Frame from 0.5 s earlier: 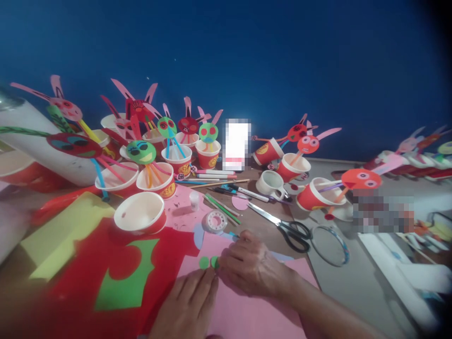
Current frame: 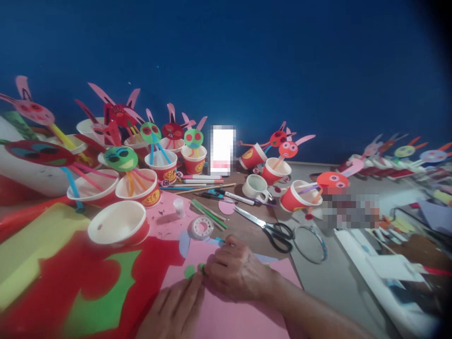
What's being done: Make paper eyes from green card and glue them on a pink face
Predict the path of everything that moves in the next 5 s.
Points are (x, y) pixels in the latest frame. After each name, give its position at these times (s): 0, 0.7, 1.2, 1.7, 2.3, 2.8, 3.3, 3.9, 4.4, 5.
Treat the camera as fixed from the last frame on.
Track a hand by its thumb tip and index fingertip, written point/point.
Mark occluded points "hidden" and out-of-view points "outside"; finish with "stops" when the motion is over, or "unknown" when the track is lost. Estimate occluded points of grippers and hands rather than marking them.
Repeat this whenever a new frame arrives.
right hand: (205, 272)/(217, 277) (208, 272)/(219, 279) (206, 273)/(218, 278) (208, 273)/(218, 280) (227, 232)/(225, 239) (232, 223)/(233, 227) (233, 224)/(233, 226) (229, 234)/(228, 239) (215, 290)/(211, 294) (223, 251)/(240, 269)

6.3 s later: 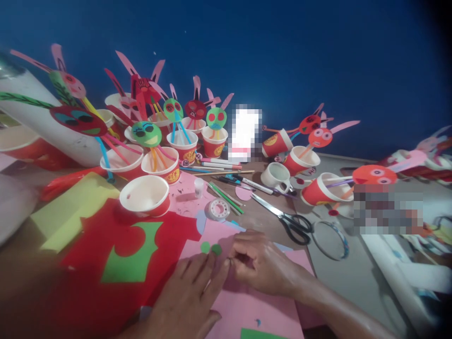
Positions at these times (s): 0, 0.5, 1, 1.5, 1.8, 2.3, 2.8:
left hand: (199, 300)/(227, 264) (202, 303)/(221, 265) (223, 308)/(219, 265) (222, 309)/(219, 263) (222, 313)/(218, 266) (220, 309)/(217, 266) (217, 311)/(219, 266)
right hand: (238, 260)/(244, 269) (250, 220)/(259, 237) (231, 244)/(227, 246) (222, 254)/(224, 250) stops

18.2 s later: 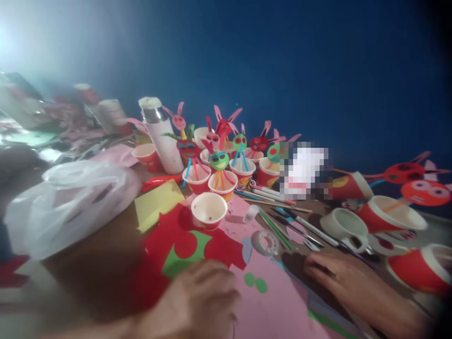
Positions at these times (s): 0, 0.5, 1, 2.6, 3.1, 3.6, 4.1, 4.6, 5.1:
pink card sheet: (272, 311) (272, 311) (272, 311) outside outside outside (317, 331) outside outside
yellow card sheet: (158, 203) (158, 203) (161, 202) (193, 288) (191, 285) (226, 296) (241, 298) (247, 307) (233, 317)
small green card circle: (249, 280) (249, 280) (249, 280) (249, 280) (276, 286) (293, 271) (292, 278) (297, 310) (275, 306)
small green card circle: (261, 285) (261, 285) (261, 285) (261, 285) (289, 294) (306, 277) (305, 283) (310, 314) (287, 309)
left hand: (233, 300)/(234, 295) (160, 220)/(156, 208) (158, 216)/(156, 209) (170, 335)/outside outside outside outside/(246, 313) outside (217, 315)/(243, 296)
right hand: (307, 265)/(306, 276) (294, 276)/(289, 275) (286, 277)/(286, 277) (299, 292)/(299, 304) (316, 289)/(321, 302) (332, 275)/(334, 284) (329, 275)/(337, 288) (334, 298)/(342, 312) (311, 296)/(321, 308)

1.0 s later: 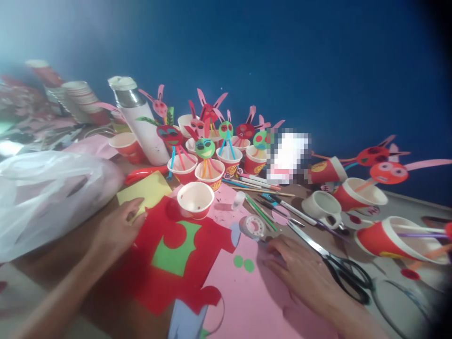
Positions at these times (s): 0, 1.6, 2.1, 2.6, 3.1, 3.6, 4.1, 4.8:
pink card sheet: (256, 299) (262, 320) (278, 318) (296, 305) (293, 297) (298, 321) (275, 318) (250, 302)
yellow card sheet: (145, 194) (179, 275) (178, 273) (213, 278) (228, 278) (234, 285) (221, 296) (279, 335)
small green card circle: (238, 261) (238, 261) (260, 265) (275, 249) (274, 256) (277, 282) (258, 281) (236, 263)
small green card circle: (249, 266) (249, 266) (271, 270) (286, 253) (285, 258) (288, 284) (269, 283) (245, 264)
left hand: (141, 209)/(140, 202) (156, 321)/(176, 326) (169, 323)/(183, 325) (223, 336)/outside (231, 327)/(232, 290) outside/(229, 314) (205, 296)/(230, 276) (251, 338)/(250, 304)
right hand: (269, 255)/(269, 255) (280, 267)/(280, 277) (294, 263)/(298, 273) (308, 249)/(309, 257) (306, 250)/(312, 259) (309, 268)/(315, 279) (290, 268)/(297, 278) (265, 251)/(263, 254)

